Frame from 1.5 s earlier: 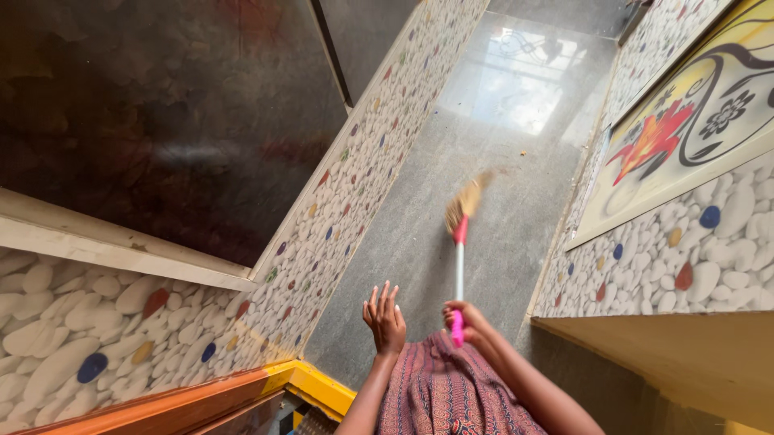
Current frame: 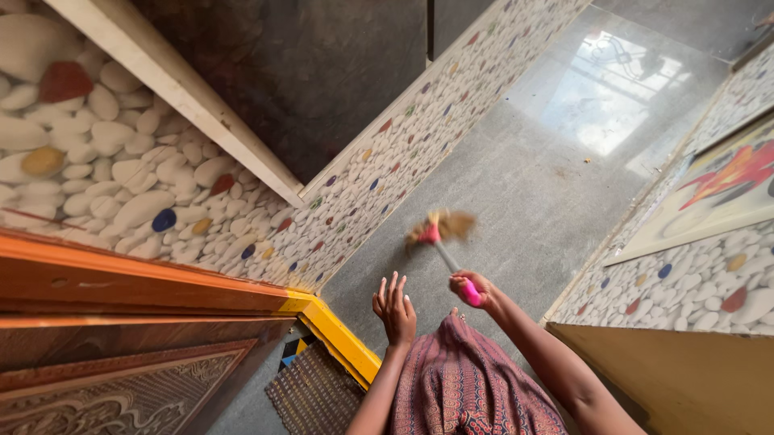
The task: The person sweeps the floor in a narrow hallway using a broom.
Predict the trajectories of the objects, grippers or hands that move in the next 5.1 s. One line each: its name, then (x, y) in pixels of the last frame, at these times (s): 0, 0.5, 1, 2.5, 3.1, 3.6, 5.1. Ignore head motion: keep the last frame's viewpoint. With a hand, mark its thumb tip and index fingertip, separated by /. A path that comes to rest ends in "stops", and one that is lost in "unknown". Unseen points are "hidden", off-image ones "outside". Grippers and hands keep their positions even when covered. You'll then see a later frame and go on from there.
straw broom with pink handle: (440, 248) (466, 279) (452, 280) (454, 362) (533, 318) (455, 353) (425, 332)
left hand: (405, 296)/(403, 277) (396, 332)/(393, 313) (394, 362)/(390, 343) (454, 404)/(445, 386) (473, 396)/(465, 377) (471, 391)/(462, 373) (418, 328)/(412, 310)
right hand: (450, 270)/(454, 274) (438, 300)/(446, 304) (457, 327)/(461, 329) (510, 397)/(506, 398) (560, 357)/(557, 359) (516, 398)/(513, 399) (467, 342)/(457, 344)

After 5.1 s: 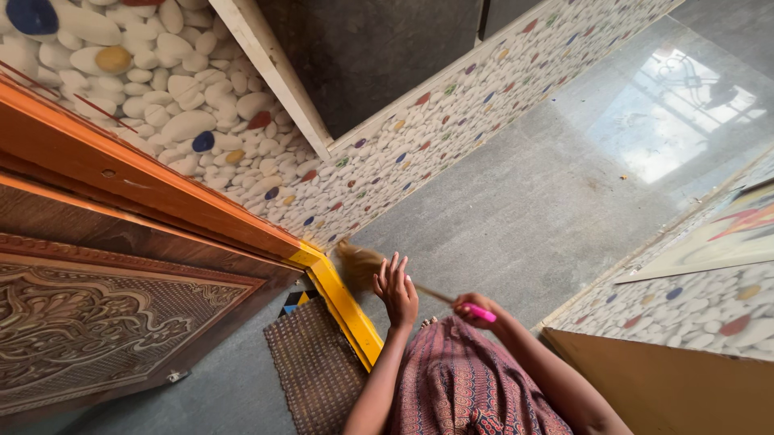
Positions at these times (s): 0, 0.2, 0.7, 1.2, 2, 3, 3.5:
straw broom with pink handle: (411, 285) (454, 251) (432, 224) (398, 265) (401, 240) (459, 222) (460, 234)
left hand: (406, 276)/(404, 257) (394, 275)/(392, 256) (398, 256)/(399, 238) (398, 239)/(402, 221) (414, 248)/(420, 231) (419, 235)/(424, 219) (445, 223)/(451, 205)
right hand: (450, 302)/(439, 304) (478, 277)/(475, 279) (454, 287)/(453, 288) (441, 287)/(432, 291) (437, 305)/(432, 298) (470, 292)/(472, 288) (500, 261)/(490, 265)

